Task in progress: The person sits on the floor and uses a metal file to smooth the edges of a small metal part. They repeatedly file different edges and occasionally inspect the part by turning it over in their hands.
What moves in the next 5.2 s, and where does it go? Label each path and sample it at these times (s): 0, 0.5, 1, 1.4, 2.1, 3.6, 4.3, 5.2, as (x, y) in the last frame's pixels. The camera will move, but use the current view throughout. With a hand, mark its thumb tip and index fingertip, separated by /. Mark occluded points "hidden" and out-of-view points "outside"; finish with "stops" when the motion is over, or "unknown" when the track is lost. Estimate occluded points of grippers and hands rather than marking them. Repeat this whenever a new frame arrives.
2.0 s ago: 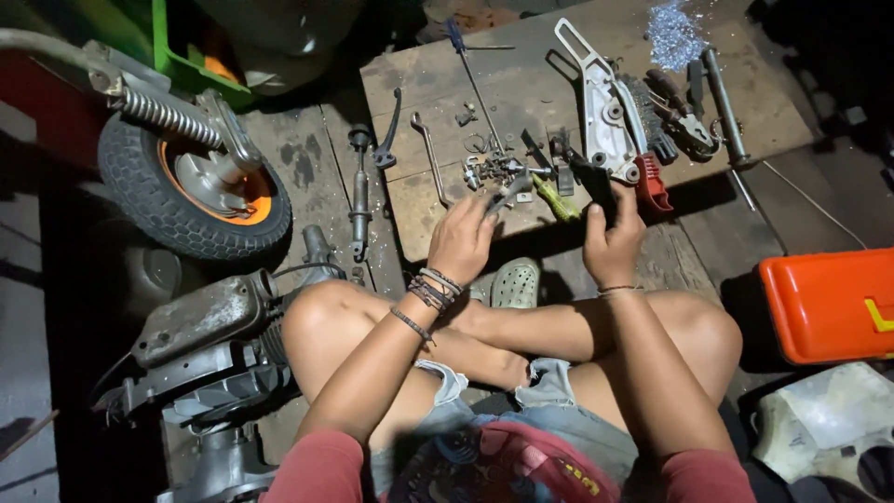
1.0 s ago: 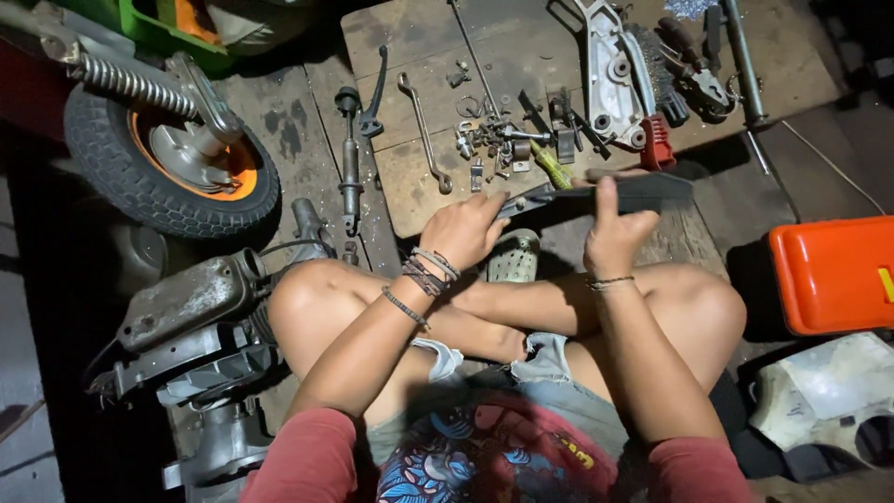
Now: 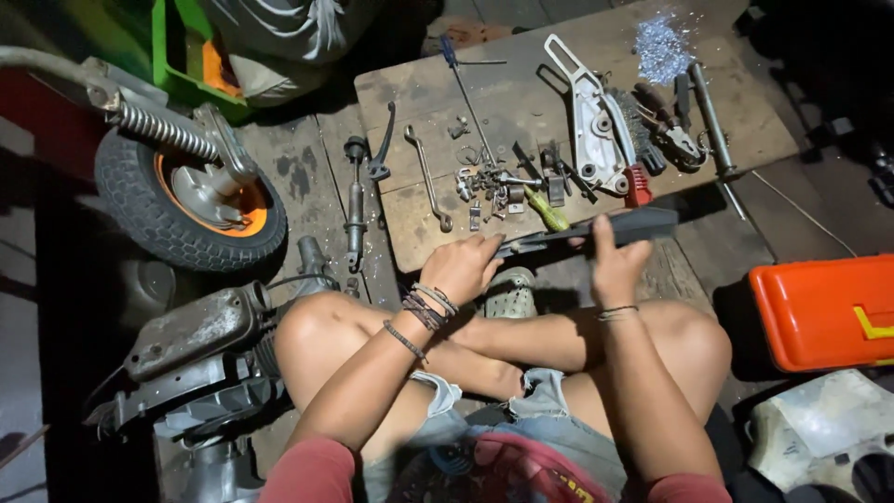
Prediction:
metal file with wide black end: (603, 231) (591, 229) (592, 230) (561, 232) (600, 229) (596, 226) (594, 228) (577, 231)
right hand: (588, 215)/(597, 224) (584, 222)/(589, 226) (599, 223)/(598, 234) (558, 232)/(561, 237) (562, 230)/(574, 213) (566, 227)/(573, 208) (567, 227)/(567, 211) (535, 242)/(542, 228)

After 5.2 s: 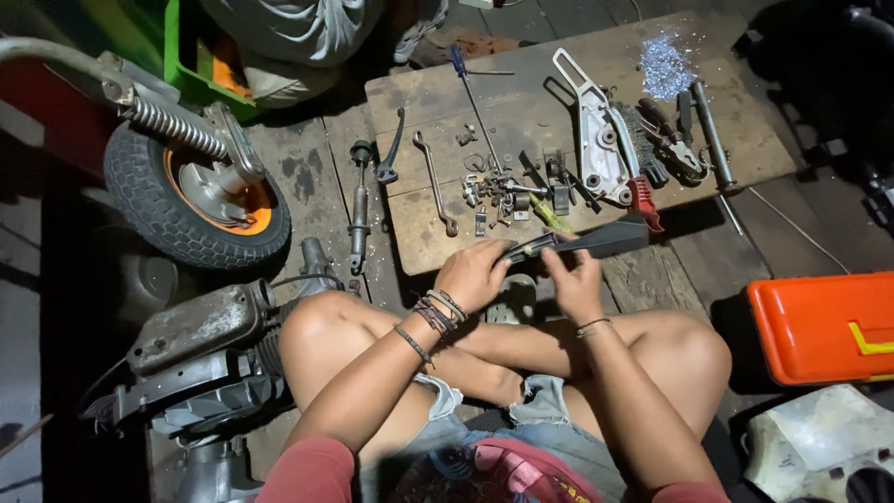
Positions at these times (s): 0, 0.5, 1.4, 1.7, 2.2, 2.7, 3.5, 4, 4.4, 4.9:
long dark metal bracket: (522, 250) (524, 248) (538, 239) (538, 239) (538, 235) (521, 233) (525, 216) (516, 213) (489, 202) (465, 201)
metal file with wide black end: (584, 242) (610, 235) (598, 240) (622, 239) (614, 243) (628, 265) (558, 312) (560, 298) (564, 305) (543, 317)
left hand: (506, 263)/(508, 250) (504, 273)/(514, 247) (503, 261)/(507, 261) (501, 261)/(505, 258) (507, 258)/(506, 262) (487, 245)/(495, 254) (485, 242)/(484, 237) (488, 244)/(493, 239) (467, 227)/(478, 224) (461, 230)/(480, 230)
right hand: (542, 252)/(549, 238) (575, 236)/(578, 226) (563, 242)/(584, 221) (575, 238)/(594, 223) (572, 241)/(575, 241) (584, 250)/(582, 241) (523, 281)/(508, 275) (514, 289)/(503, 289) (527, 282)/(514, 275) (507, 289)/(494, 275)

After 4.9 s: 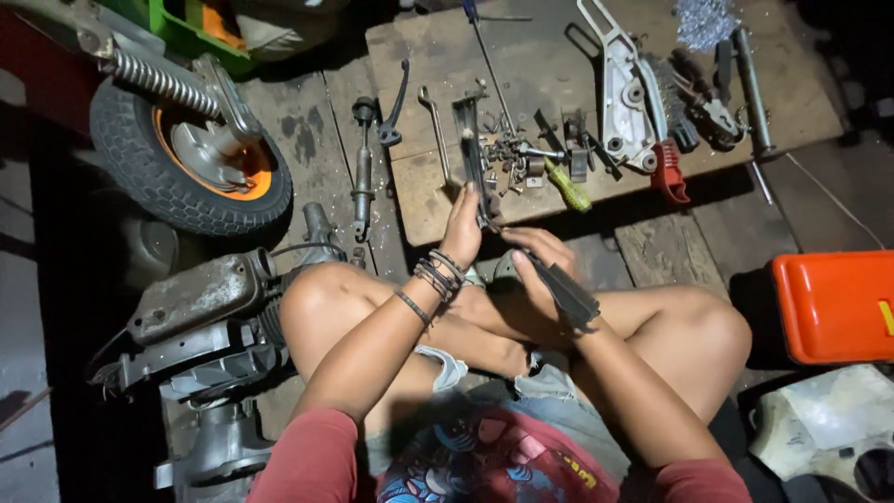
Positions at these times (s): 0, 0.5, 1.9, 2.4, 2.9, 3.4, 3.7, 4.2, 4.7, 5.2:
long dark metal bracket: (474, 156) (483, 169) (477, 167) (474, 168) (470, 162) (479, 172) (487, 174) stops
metal file with wide black end: (553, 281) (550, 286) (545, 279) (539, 283) (542, 283) (550, 282) (556, 274) (564, 263) (566, 265) (564, 271)
left hand: (469, 188)/(489, 188) (472, 189)/(489, 203) (477, 189)/(493, 193) (474, 190)/(491, 199) (467, 183)/(478, 190) (471, 191)/(486, 199) (475, 191)/(489, 205) (482, 198)/(493, 200) (481, 196)/(494, 207) (486, 196)/(494, 208)

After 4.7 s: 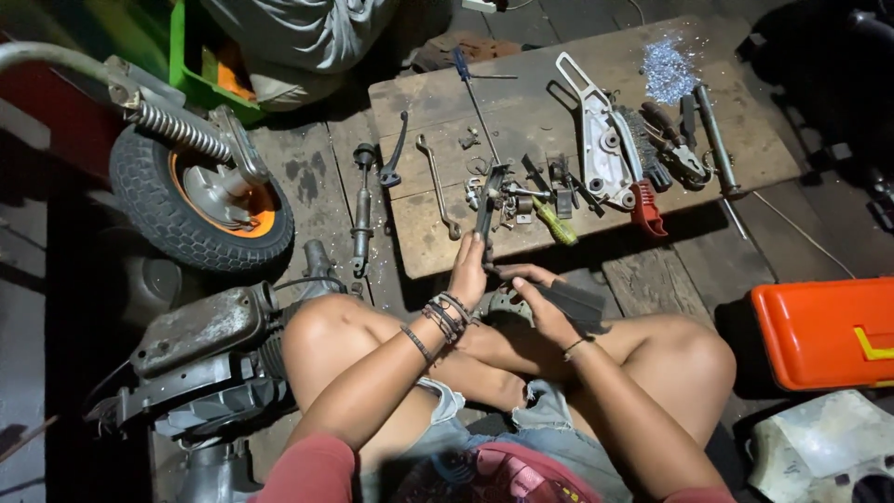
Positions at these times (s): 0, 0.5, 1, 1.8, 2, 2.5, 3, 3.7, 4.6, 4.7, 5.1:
metal file with wide black end: (559, 298) (556, 304) (561, 299) (556, 299) (558, 299) (552, 302) (549, 304) (540, 312) (546, 308) (548, 306) (551, 301)

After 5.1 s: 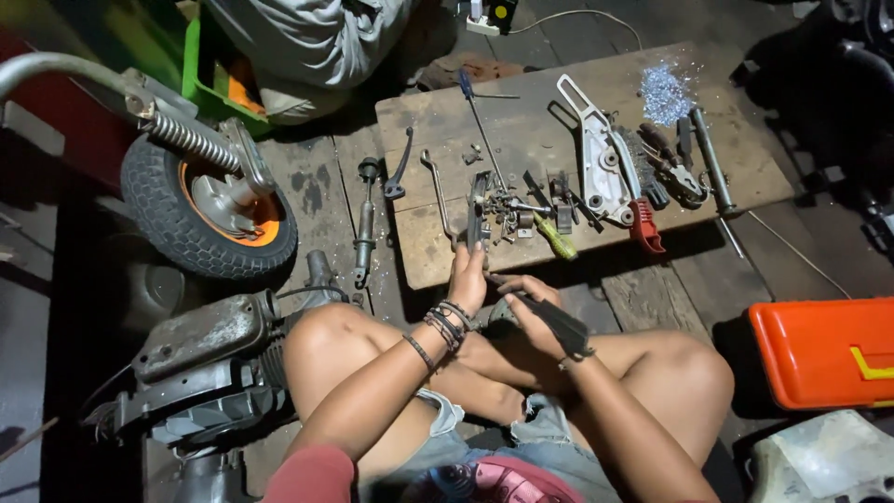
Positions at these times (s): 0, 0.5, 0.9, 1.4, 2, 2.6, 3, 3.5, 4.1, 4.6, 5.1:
long dark metal bracket: (475, 219) (479, 223) (482, 225) (490, 230) (481, 224) (496, 232) (495, 229) (498, 232) (507, 234) (504, 237) (491, 227)
metal file with wide black end: (549, 313) (553, 313) (554, 314) (558, 312) (553, 315) (561, 312) (561, 311) (564, 311) (569, 304) (568, 307) (552, 314)
left hand: (479, 245)/(482, 259) (481, 245)/(485, 260) (483, 246)/(486, 260) (490, 255)/(493, 266) (482, 248)/(485, 261) (497, 257)/(498, 268) (496, 253)/(495, 266) (498, 255)/(498, 269) (502, 264)/(504, 269) (499, 261)/(501, 274) (488, 250)/(489, 266)
right hand: (510, 297)/(502, 292) (511, 296)/(505, 292) (512, 296)/(505, 290) (515, 295)/(510, 291) (512, 299)/(508, 294) (519, 291)/(515, 286) (519, 295)/(514, 290) (520, 293)/(515, 289) (525, 291)/(520, 287) (527, 289)/(521, 284) (512, 297)/(508, 293)

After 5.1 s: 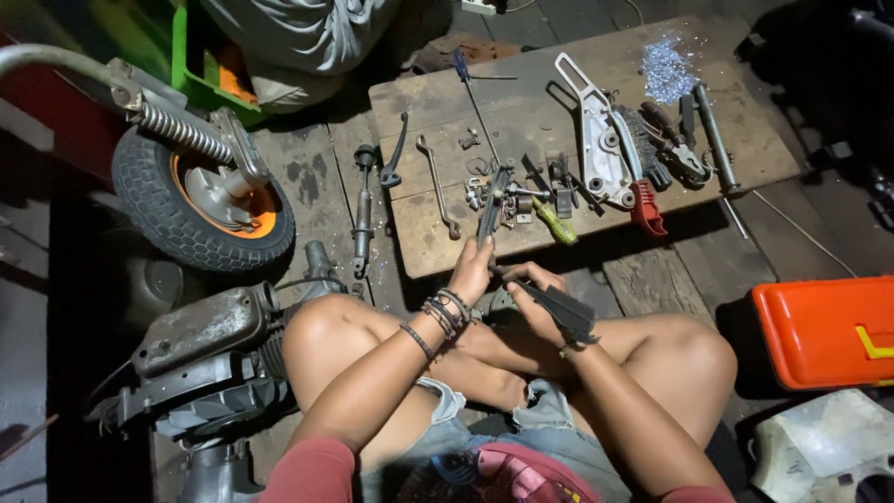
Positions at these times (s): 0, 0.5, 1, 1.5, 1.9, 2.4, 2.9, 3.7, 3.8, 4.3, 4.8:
long dark metal bracket: (490, 212) (505, 219) (514, 224) (517, 221) (518, 223) (497, 216) (496, 213) (515, 225) (503, 219) (500, 218) (527, 233)
metal file with wide black end: (553, 300) (572, 287) (577, 286) (579, 287) (587, 283) (554, 302) (557, 299) (580, 285) (560, 300) (553, 298) (609, 268)
left hand: (487, 236)/(489, 252) (502, 244)/(503, 257) (506, 248)/(506, 263) (507, 247)/(509, 261) (506, 250)/(508, 265) (494, 240)/(495, 253) (491, 236)/(493, 251) (504, 250)/(504, 267) (499, 243)/(500, 258) (494, 240)/(492, 256) (518, 261)/(512, 272)
right hand: (512, 283)/(508, 279) (525, 277)/(519, 273) (529, 276)/(524, 270) (533, 274)/(529, 269) (545, 264)/(543, 258) (517, 281)/(511, 277) (517, 281)/(511, 277) (540, 266)/(536, 257) (522, 276)/(515, 268) (513, 281)/(508, 276) (563, 255)/(561, 248)

